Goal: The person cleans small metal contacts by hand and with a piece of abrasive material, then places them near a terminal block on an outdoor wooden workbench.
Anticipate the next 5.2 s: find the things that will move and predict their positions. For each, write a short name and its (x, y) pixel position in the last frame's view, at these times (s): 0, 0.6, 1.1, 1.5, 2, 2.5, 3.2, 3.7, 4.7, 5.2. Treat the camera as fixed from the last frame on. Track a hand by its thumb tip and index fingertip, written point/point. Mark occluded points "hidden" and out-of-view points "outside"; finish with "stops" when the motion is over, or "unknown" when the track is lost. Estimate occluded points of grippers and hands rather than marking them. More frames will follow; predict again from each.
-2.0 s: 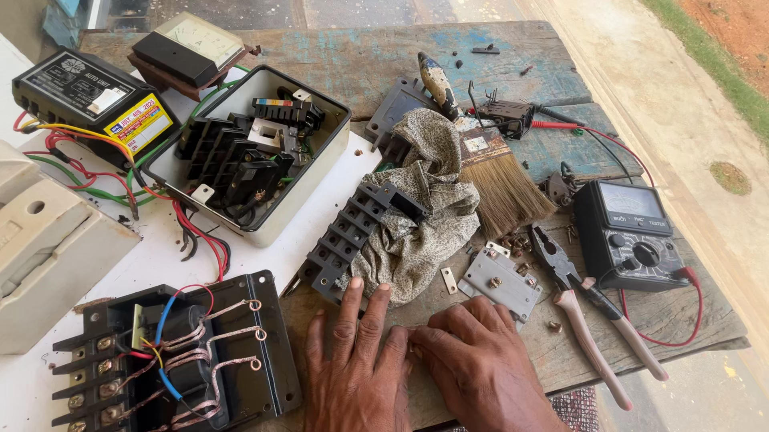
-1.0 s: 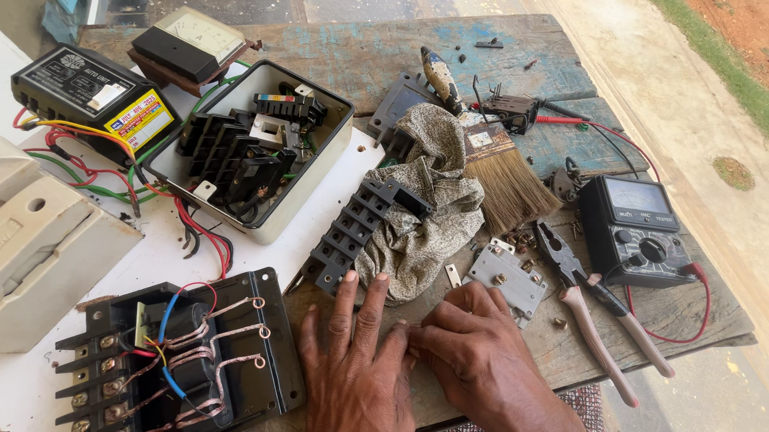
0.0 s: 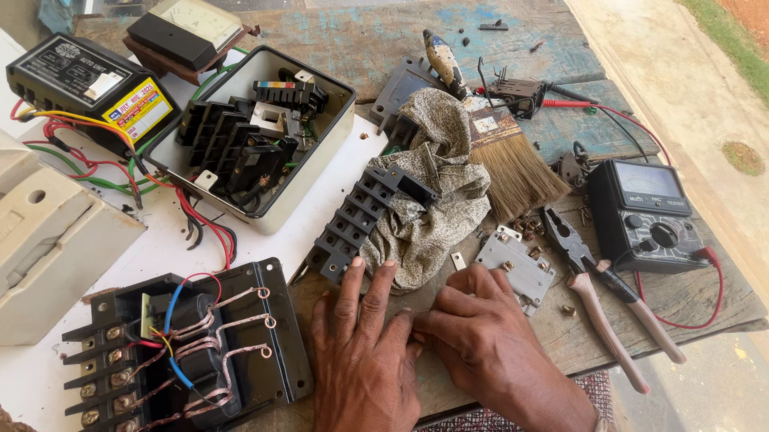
small flat brass contact strip with two holes: (433, 338) (425, 335) (416, 339) (435, 342) (439, 346) (443, 350) (441, 353) (438, 348) (432, 337) (429, 338)
left hand: (410, 353)/(408, 321) (411, 356)/(408, 323) (415, 356)/(405, 320) (420, 361)/(409, 335) (421, 358)/(414, 324) (428, 359)/(415, 331) (424, 358)/(411, 329) (416, 355)/(406, 325) (409, 351)/(405, 330) (403, 345)/(400, 318)

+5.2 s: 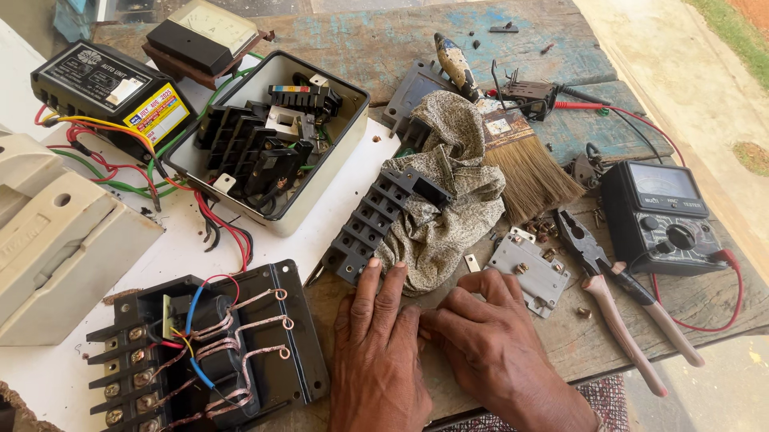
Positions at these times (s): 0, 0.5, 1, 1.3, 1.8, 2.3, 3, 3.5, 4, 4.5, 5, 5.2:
small flat brass contact strip with two holes: (442, 335) (439, 336) (430, 336) hidden hidden hidden (459, 342) (460, 341) (460, 341) (456, 337) (453, 334) (451, 333)
small reddish-brown piece of sandpaper: (434, 329) (432, 332) hidden hidden hidden (445, 330) (450, 338) (451, 340) (453, 341) (450, 338) stops
left hand: (415, 342)/(412, 315) (421, 347)/(413, 317) (422, 341)/(418, 312) (422, 344)/(419, 314) (425, 346)/(426, 316) (431, 346)/(432, 314) (437, 349)/(434, 323) (432, 356)/(434, 315) (438, 356)/(435, 318) (430, 361)/(430, 318) (428, 361)/(428, 316) (430, 358)/(427, 308)
right hand: (446, 342)/(433, 325) (445, 346)/(435, 326) (452, 344)/(437, 325) (450, 344)/(437, 326) (450, 348)/(438, 323) (451, 345)/(447, 334) (458, 347)/(454, 334) (464, 347)/(453, 329) (456, 347)/(450, 330) (456, 347)/(449, 333) (458, 350)/(449, 332) (464, 347)/(451, 325)

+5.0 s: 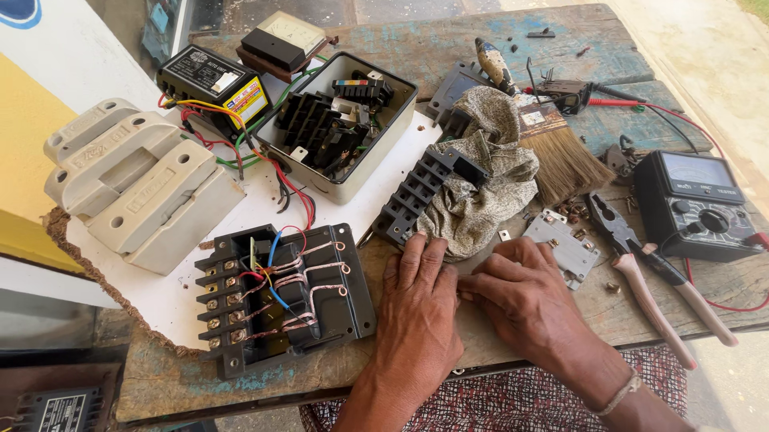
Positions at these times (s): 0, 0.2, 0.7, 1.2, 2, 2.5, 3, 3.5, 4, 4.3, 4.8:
small flat brass contact strip with two holes: (469, 290) (468, 289) (470, 290) (473, 290) (463, 292) (468, 292) (473, 290) (461, 289) (450, 287) stops
right hand: (473, 302)/(465, 286) (478, 301)/(467, 282) (477, 299)/(468, 285) (470, 296)/(465, 282) (473, 300)/(471, 279) (495, 298)/(491, 278) (469, 293)/(464, 279) (466, 299)/(457, 281) stops

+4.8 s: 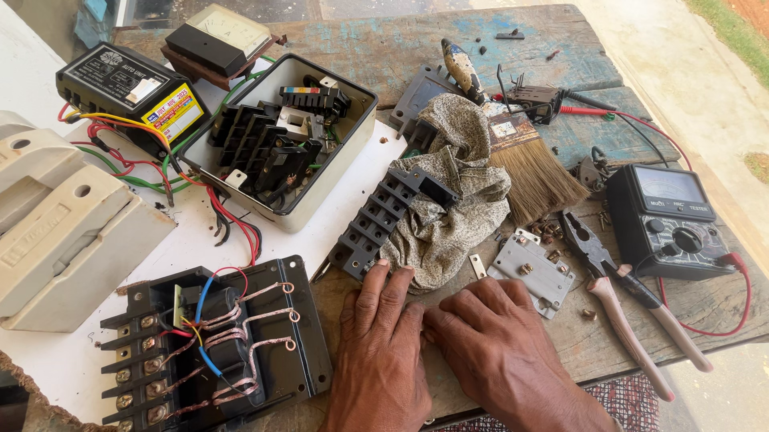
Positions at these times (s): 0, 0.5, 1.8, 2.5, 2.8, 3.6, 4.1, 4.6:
small flat brass contact strip with two holes: (433, 323) (437, 321) (444, 325) (440, 320) (442, 321) (448, 323) (431, 326) (474, 311)
small reddish-brown piece of sandpaper: hidden (431, 320) (437, 325) (432, 318) (433, 319) (435, 323) (434, 315) (451, 287)
right hand: (441, 341)/(429, 317) (459, 340)/(446, 317) (450, 341)/(437, 321) (457, 339)/(440, 319) (454, 341)/(432, 321) (453, 327)/(434, 305) (464, 337)/(450, 318) (480, 320)/(484, 304)

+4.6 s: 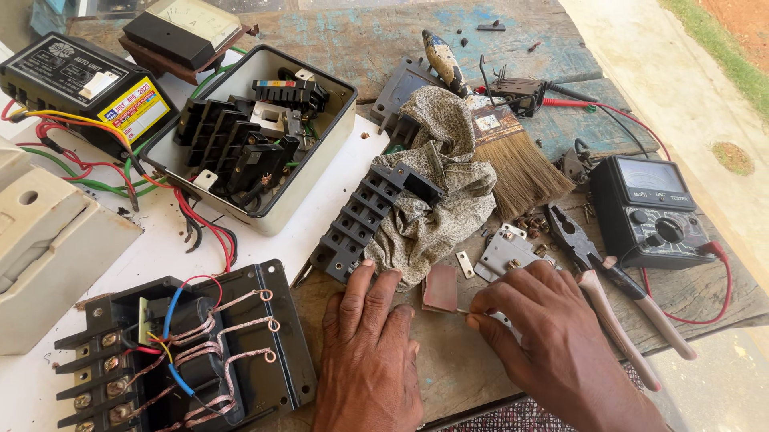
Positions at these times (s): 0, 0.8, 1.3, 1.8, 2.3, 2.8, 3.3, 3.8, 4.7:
small flat brass contact strip with two holes: (464, 312) (439, 286) stops
small flat brass contact strip with two holes: (465, 264) (475, 262) (461, 303) (447, 343) (438, 345) (418, 338) (425, 337) (415, 332) (441, 350)
small reddish-brown piece of sandpaper: (441, 289) (444, 339) (445, 344) (443, 344) (430, 342) (423, 339) (417, 336) (421, 340) (429, 347)
left hand: (417, 350)/(406, 311) (438, 359)/(430, 315) (438, 370)/(420, 328) (428, 368)/(416, 322) (425, 363)/(417, 329) (416, 359)/(414, 328) (416, 359)/(411, 324) (411, 360)/(406, 327) (419, 365)/(409, 334)
right hand: (472, 323)/(476, 307) (491, 281)/(484, 258) (474, 277)/(482, 267) (487, 331)/(482, 307) (454, 359)/(443, 338) (445, 352)/(433, 331) (440, 351)/(429, 334) (433, 346)/(426, 329) (436, 355)/(436, 340)

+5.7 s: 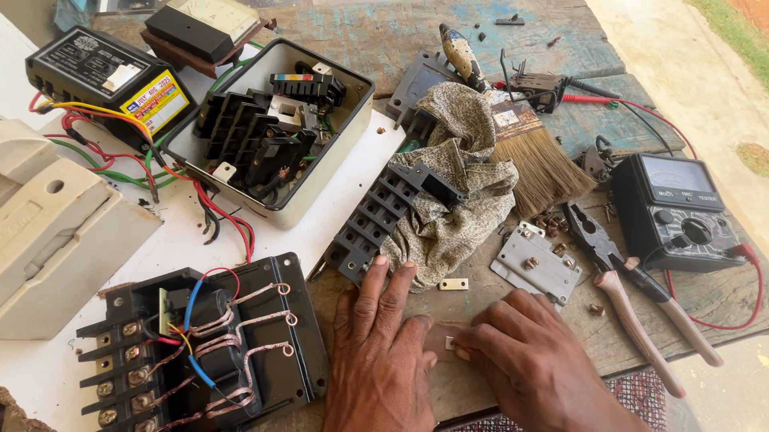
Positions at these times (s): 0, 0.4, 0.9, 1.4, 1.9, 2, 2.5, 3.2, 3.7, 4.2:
right hand: (463, 356)/(460, 339) (459, 350)/(456, 335) (466, 361)/(457, 342) (463, 355)/(458, 335) (464, 347)/(461, 332) (459, 358)/(455, 340) (460, 356)/(453, 333) (480, 356)/(469, 327) (456, 348)/(450, 329) (459, 352)/(452, 340)

